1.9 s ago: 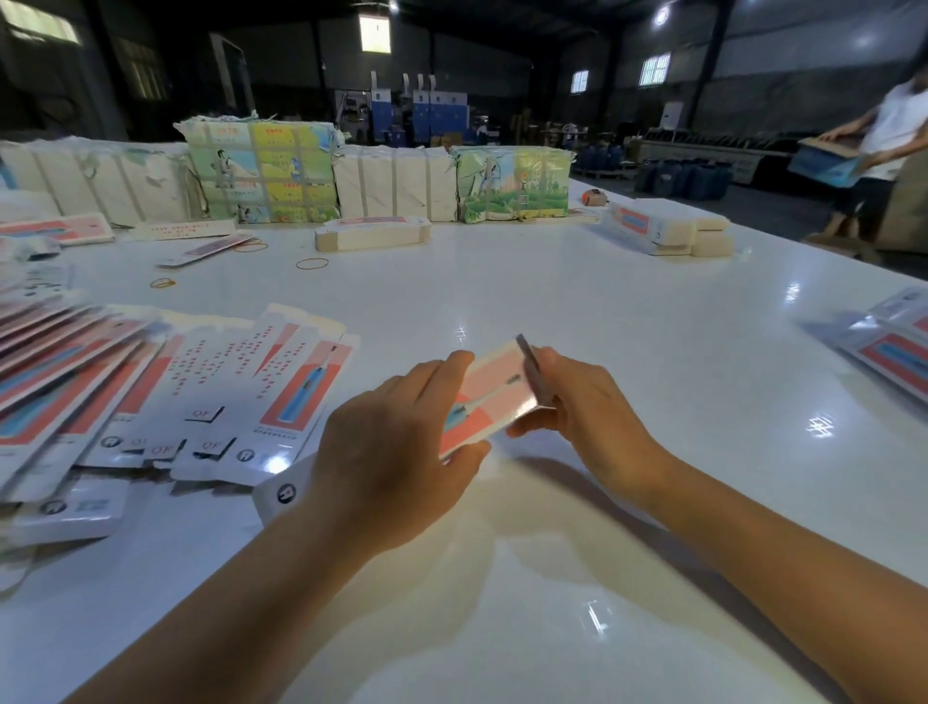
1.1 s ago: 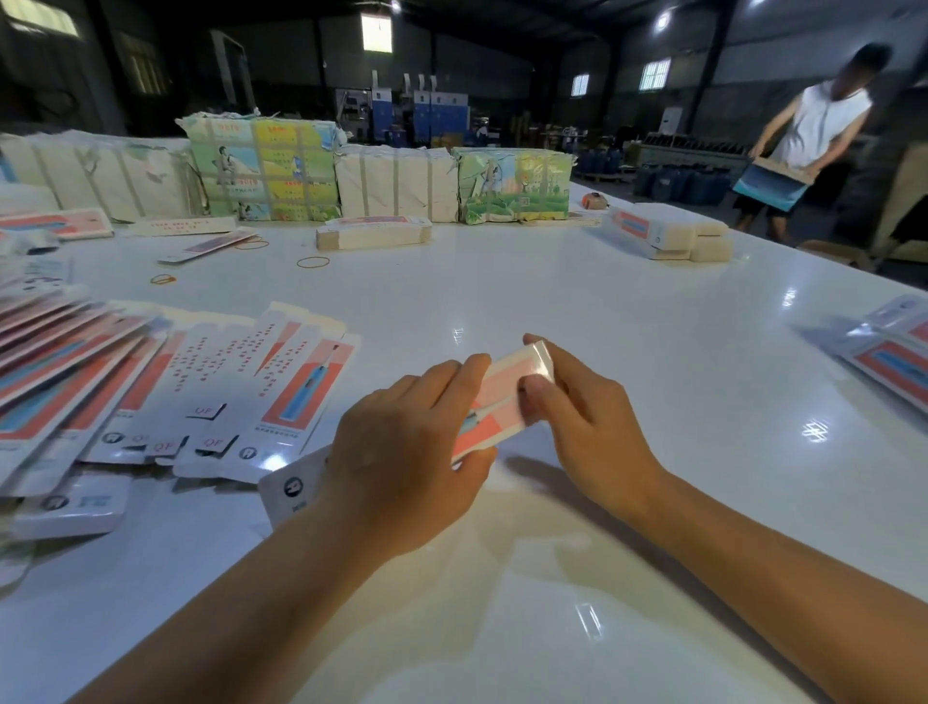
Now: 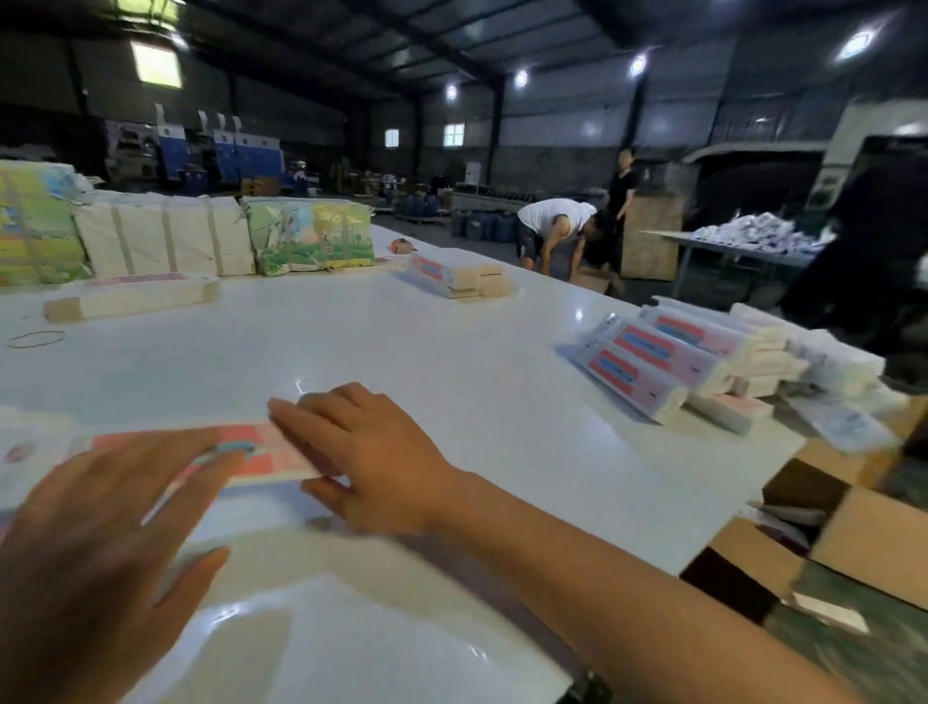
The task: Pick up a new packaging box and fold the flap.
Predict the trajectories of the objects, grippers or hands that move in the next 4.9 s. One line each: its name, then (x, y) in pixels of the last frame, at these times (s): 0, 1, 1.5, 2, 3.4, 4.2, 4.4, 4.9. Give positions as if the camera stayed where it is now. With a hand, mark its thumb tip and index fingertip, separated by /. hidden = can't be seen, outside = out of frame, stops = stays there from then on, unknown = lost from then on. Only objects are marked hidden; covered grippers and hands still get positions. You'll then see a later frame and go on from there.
pink and white toothbrush box: outside outside outside outside (126, 540) (136, 556) (126, 550) (145, 554)
left hand: (223, 553)/(234, 477) (263, 537)/(289, 516) (112, 463)/(107, 436) outside (233, 517)/(189, 473) (243, 543)/(207, 480) (219, 545)/(202, 476) (252, 531)/(218, 465)
right hand: (310, 477)/(286, 398) (345, 416)/(334, 407) (320, 471)/(308, 477) (314, 469)/(307, 479) (296, 436)/(285, 411) (292, 445)/(283, 453) (282, 435)/(333, 358) (280, 431)/(269, 458)

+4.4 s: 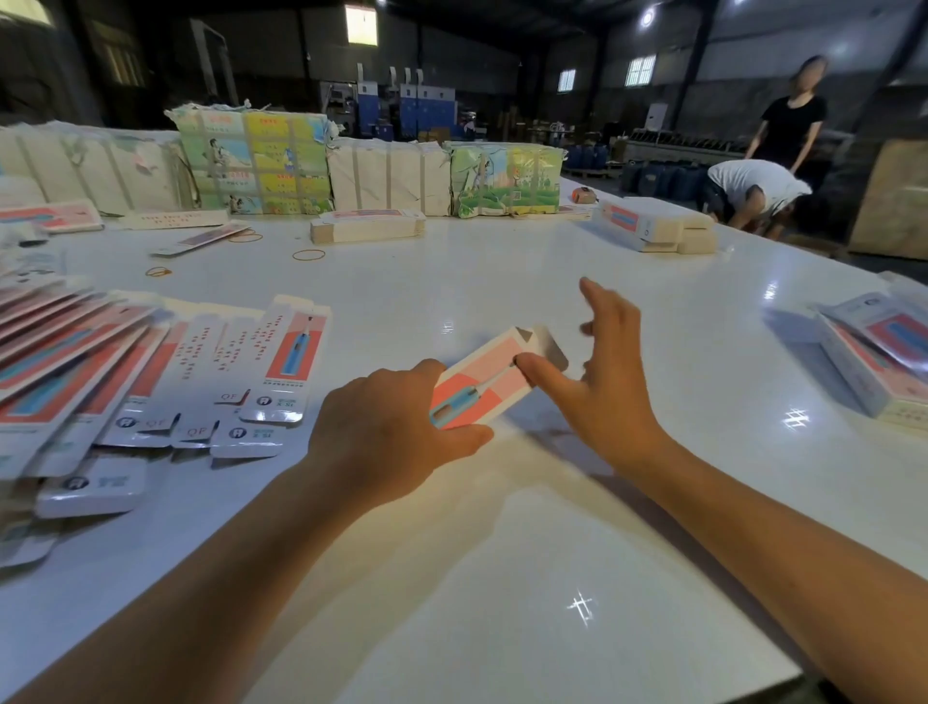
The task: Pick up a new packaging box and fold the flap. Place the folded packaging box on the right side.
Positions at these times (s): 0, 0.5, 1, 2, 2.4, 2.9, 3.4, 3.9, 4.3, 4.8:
pink and white toothbrush box: (432, 412) (448, 418) (450, 415) (426, 397) (449, 404) outside hidden hidden hidden hidden
pink and white toothbrush box: (286, 360) (286, 360) (286, 360) (286, 360) (286, 360) (286, 360) (286, 360) (286, 360) (289, 352) (336, 334)
left hand: (490, 428)/(458, 374) (507, 425)/(474, 366) (516, 427)/(480, 355) (478, 399)/(431, 359) (475, 439)/(449, 367) (477, 466)/(494, 420) (494, 449)/(504, 445) (486, 428)/(490, 424) (317, 357)/(236, 343) (307, 309)/(299, 309)
right hand: (521, 352)/(569, 289) (529, 346)/(513, 369) (554, 351)/(520, 357) (525, 363)/(503, 335) (501, 419)/(491, 350) outside (819, 248)/(811, 227) (520, 391)/(518, 401) stops

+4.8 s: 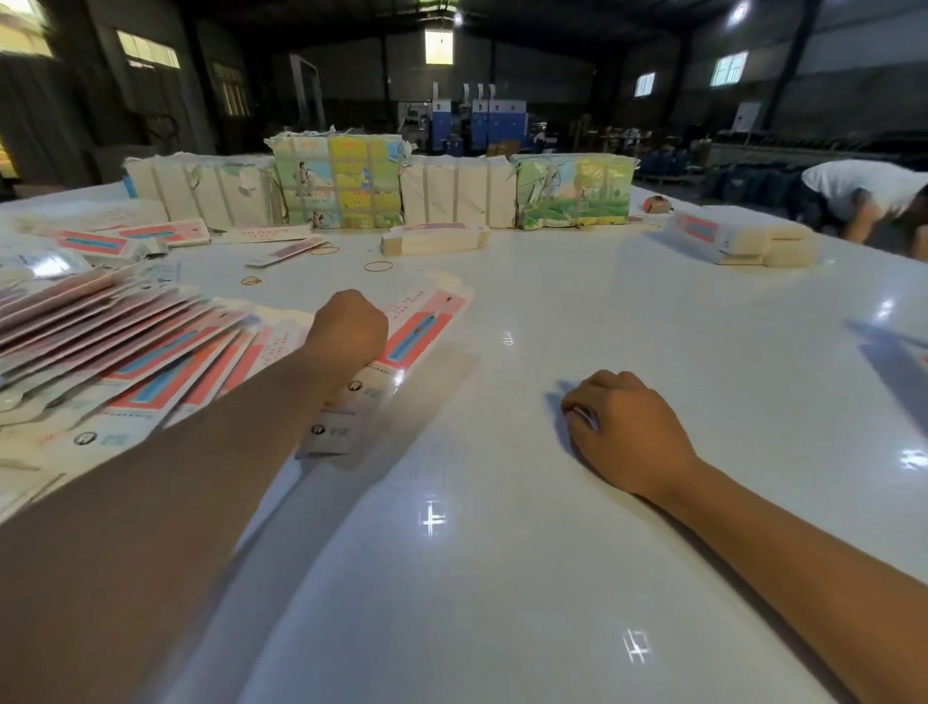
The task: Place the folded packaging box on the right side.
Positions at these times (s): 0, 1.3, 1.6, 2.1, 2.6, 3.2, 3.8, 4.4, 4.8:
pink and white toothbrush box: (399, 343) (466, 450) (475, 453) (462, 435) (475, 448) (478, 448) (485, 441) stops
left hand: (374, 319)/(367, 318) (474, 394)/(459, 396) (539, 470)/(498, 384) (534, 432)/(501, 384) (538, 453)/(509, 393) (541, 459)/(505, 394) (543, 450)/(502, 387) (543, 451)/(514, 388) (543, 445)/(508, 383)
right hand: (571, 404)/(571, 417) (568, 424)/(564, 399) (566, 430)/(548, 401) (574, 386)/(561, 386) (563, 394)/(552, 391) (568, 384)/(549, 386) (566, 371)/(557, 340) (583, 382)/(560, 372) (574, 393)/(540, 375)

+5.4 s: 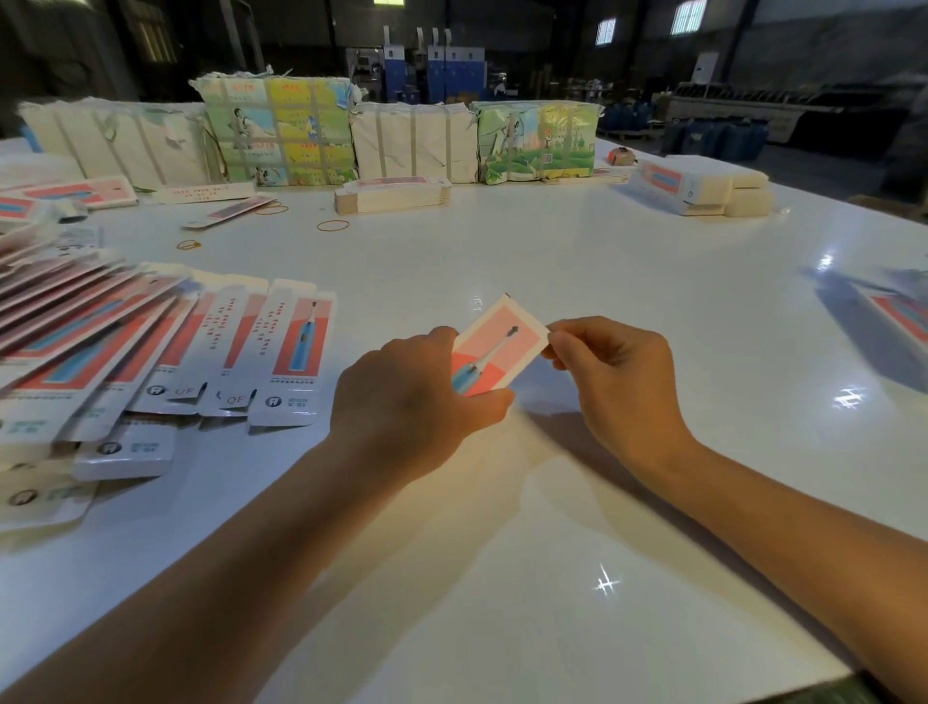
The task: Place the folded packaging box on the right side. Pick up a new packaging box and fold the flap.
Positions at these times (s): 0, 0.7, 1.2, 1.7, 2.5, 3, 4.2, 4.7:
pink and white toothbrush box: (447, 390) (424, 391) (755, 126) hidden hidden hidden hidden hidden
pink and white toothbrush box: (291, 353) (291, 353) (291, 353) (291, 353) (291, 353) (293, 353) (458, 417) (453, 406)
left hand: (500, 379)/(449, 345) (500, 396)/(456, 378) unknown
right hand: (556, 335)/(538, 341) (522, 365)/(511, 288) (819, 194)/(822, 175) outside (534, 381)/(524, 385) (532, 378)/(524, 383) (567, 321)/(548, 354) (559, 354)/(541, 361)

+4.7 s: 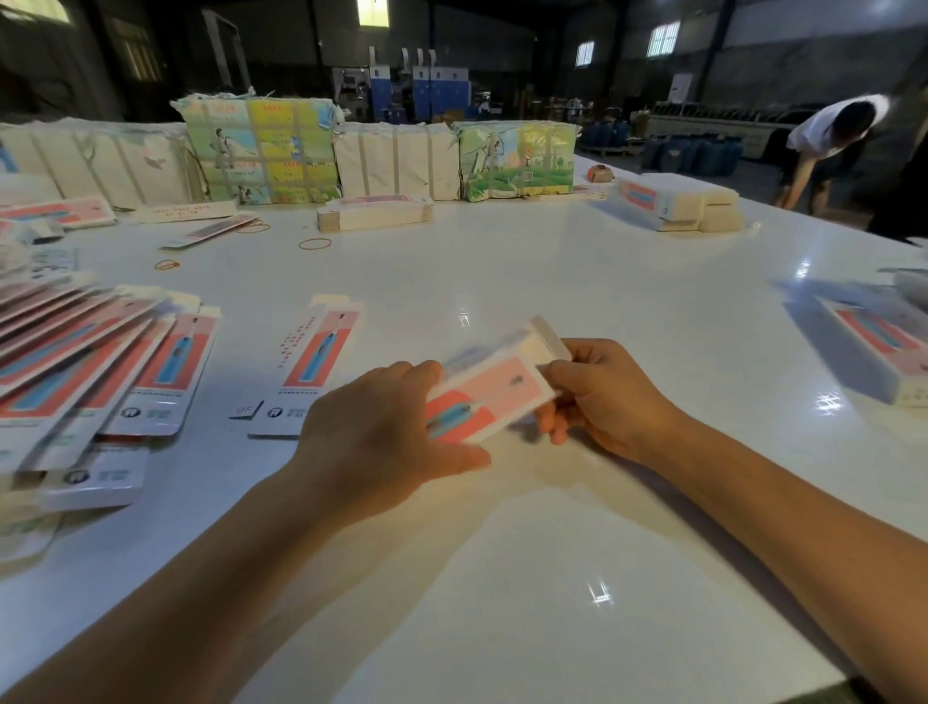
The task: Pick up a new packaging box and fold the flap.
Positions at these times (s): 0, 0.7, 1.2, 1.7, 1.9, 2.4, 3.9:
pink and white toothbrush box: (428, 427) (420, 419) (425, 437) (422, 422) (427, 416) (431, 417) (416, 410)
left hand: (493, 446)/(450, 379) (484, 432)/(437, 393) (494, 449)/(451, 392) (490, 431)/(441, 388) (501, 424)/(450, 369) (502, 424)/(451, 363) (485, 399)/(429, 371)
right hand: (535, 372)/(517, 380) (522, 358)/(511, 325) (530, 377)/(525, 384) (519, 354)/(533, 320) (517, 348)/(510, 347) (535, 343)/(500, 365) (524, 348)/(533, 364)

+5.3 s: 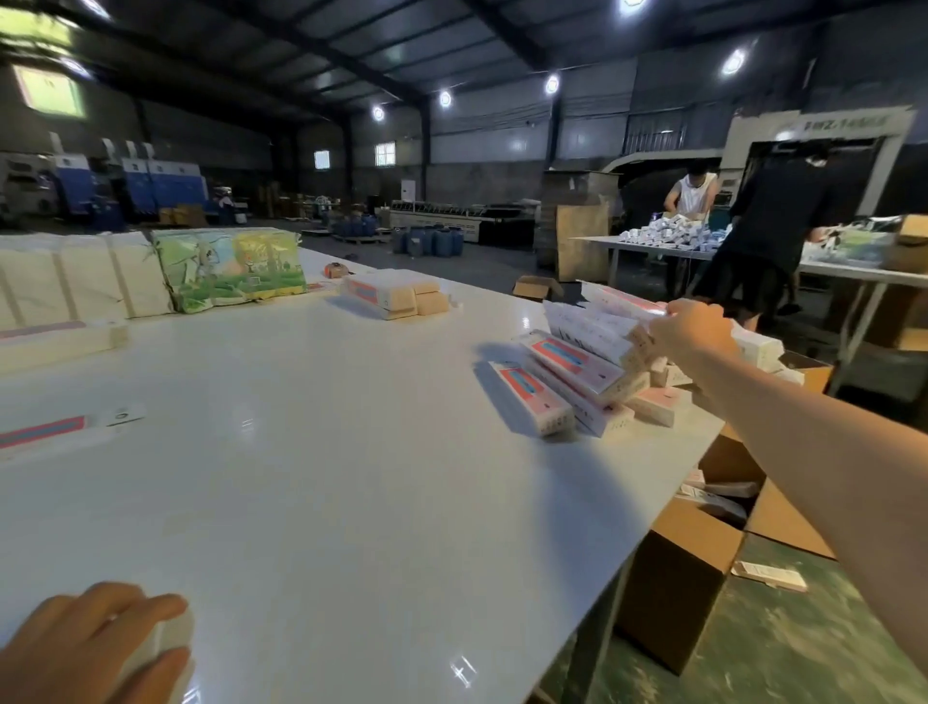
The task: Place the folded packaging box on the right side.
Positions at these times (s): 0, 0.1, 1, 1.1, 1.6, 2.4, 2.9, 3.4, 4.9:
pink and white toothbrush box: hidden hidden hidden hidden outside (107, 582) (93, 603) (64, 597) outside
right hand: (662, 322)/(666, 315) (651, 301)/(667, 280) (252, 526)/(240, 543) (254, 524)/(238, 543) (249, 528)/(233, 545) (259, 461)/(227, 498) (254, 502)/(232, 508) (242, 469)/(232, 479) (196, 543)/(173, 562)

